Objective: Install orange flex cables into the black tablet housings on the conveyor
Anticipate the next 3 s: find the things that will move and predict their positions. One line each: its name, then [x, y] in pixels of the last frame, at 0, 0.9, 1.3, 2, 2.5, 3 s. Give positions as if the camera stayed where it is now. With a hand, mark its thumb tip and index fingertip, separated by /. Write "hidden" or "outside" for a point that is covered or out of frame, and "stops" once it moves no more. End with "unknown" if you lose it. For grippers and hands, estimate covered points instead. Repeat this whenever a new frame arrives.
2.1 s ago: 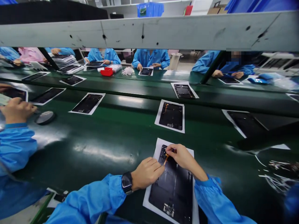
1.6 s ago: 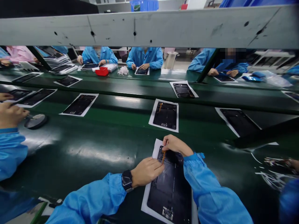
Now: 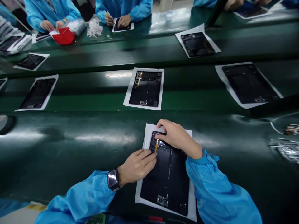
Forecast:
orange flex cable: [156, 147] [156, 148] [154, 154] [151, 154] stops
left hand: [153, 163]/[157, 160] [153, 167]/[158, 157] [150, 174]/[154, 163] [143, 172]/[145, 158] [144, 172]/[146, 158] [146, 180]/[146, 158]
right hand: [158, 135]/[159, 129] [171, 135]/[161, 135] [169, 167]/[169, 165] [151, 166]/[150, 165] [151, 169]/[150, 165] [151, 166]/[151, 164]

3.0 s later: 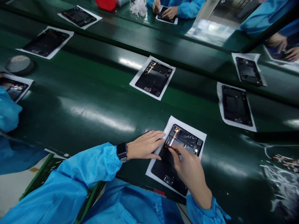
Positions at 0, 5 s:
black tablet housing on white sheet: [178, 159] [172, 153]
orange flex cable: [172, 141] [164, 144]
left hand: [162, 159]/[167, 141] [168, 120]/[168, 120]

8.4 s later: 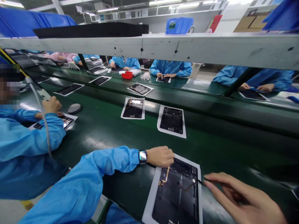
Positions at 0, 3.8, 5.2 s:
black tablet housing on white sheet: [178, 192] [176, 114] [176, 114]
black tablet housing on white sheet: [172, 119] [189, 196] [184, 197]
orange flex cable: [166, 175] [170, 108] [170, 108]
orange flex cable: [188, 186] [214, 223] [178, 166]
left hand: [173, 163]/[168, 162] outside [176, 176]/[178, 177]
right hand: [206, 186]/[205, 179] [234, 206]/[224, 196] [178, 159]/[183, 156]

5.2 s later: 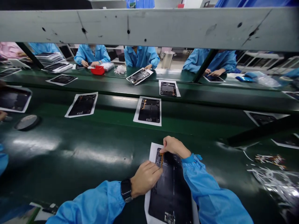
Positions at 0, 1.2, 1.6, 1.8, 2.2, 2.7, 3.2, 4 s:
left hand: [161, 173]/[162, 173] [161, 176]/[163, 174] [161, 176]/[162, 175] [161, 176]/[162, 174] [162, 177]/[162, 175] [161, 175]/[164, 174] [161, 177]/[162, 175] [160, 184]/[163, 175]
right hand: [162, 153]/[166, 149] [162, 153]/[164, 150] [163, 153]/[165, 149] [163, 153]/[165, 149] [162, 154]/[165, 149] [162, 154]/[165, 148] [162, 153]/[165, 149] [176, 159]/[168, 157]

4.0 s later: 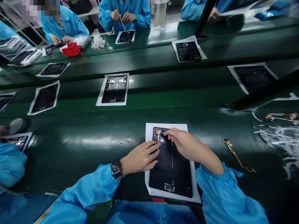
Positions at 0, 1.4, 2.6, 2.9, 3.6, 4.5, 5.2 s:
black tablet housing on white sheet: [170, 162] [170, 162] [170, 162] [170, 162] [170, 162] [160, 153] [119, 92]
orange flex cable: [158, 139] [164, 143] [172, 145] [171, 144] [168, 144] [145, 139] [111, 88]
orange flex cable: [236, 157] [236, 157] [236, 157] [236, 157] [236, 157] [221, 144] [190, 140]
left hand: [157, 161]/[160, 152] [153, 161]/[158, 152] [151, 159]/[153, 145] [151, 159]/[153, 145] [151, 158]/[153, 145] [159, 120]/[156, 124] unknown
right hand: [172, 135]/[163, 134] [168, 158]/[164, 155] [154, 158]/[153, 157] [153, 156]/[152, 156] [163, 154]/[161, 150] [226, 137]/[224, 137] [201, 141]/[204, 141]

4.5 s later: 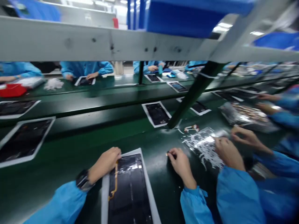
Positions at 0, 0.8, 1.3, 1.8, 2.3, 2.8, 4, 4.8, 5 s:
black tablet housing on white sheet: [128, 192] [76, 130] stops
black tablet housing on white sheet: [157, 113] [157, 113] [152, 114] [133, 134] [124, 194] [125, 196] stops
orange flex cable: [115, 179] [67, 128] stops
orange flex cable: [168, 159] [143, 166] [141, 170] [158, 185] outside [101, 179] [104, 179] [106, 179] [106, 178]
right hand: [167, 153]/[167, 153] [147, 165]/[150, 163] [148, 167]/[145, 167] [159, 172]/[157, 174] [125, 219]/[130, 215] [102, 169]/[101, 173] [105, 169]/[107, 161] [106, 168]/[109, 159] [106, 168]/[109, 158]

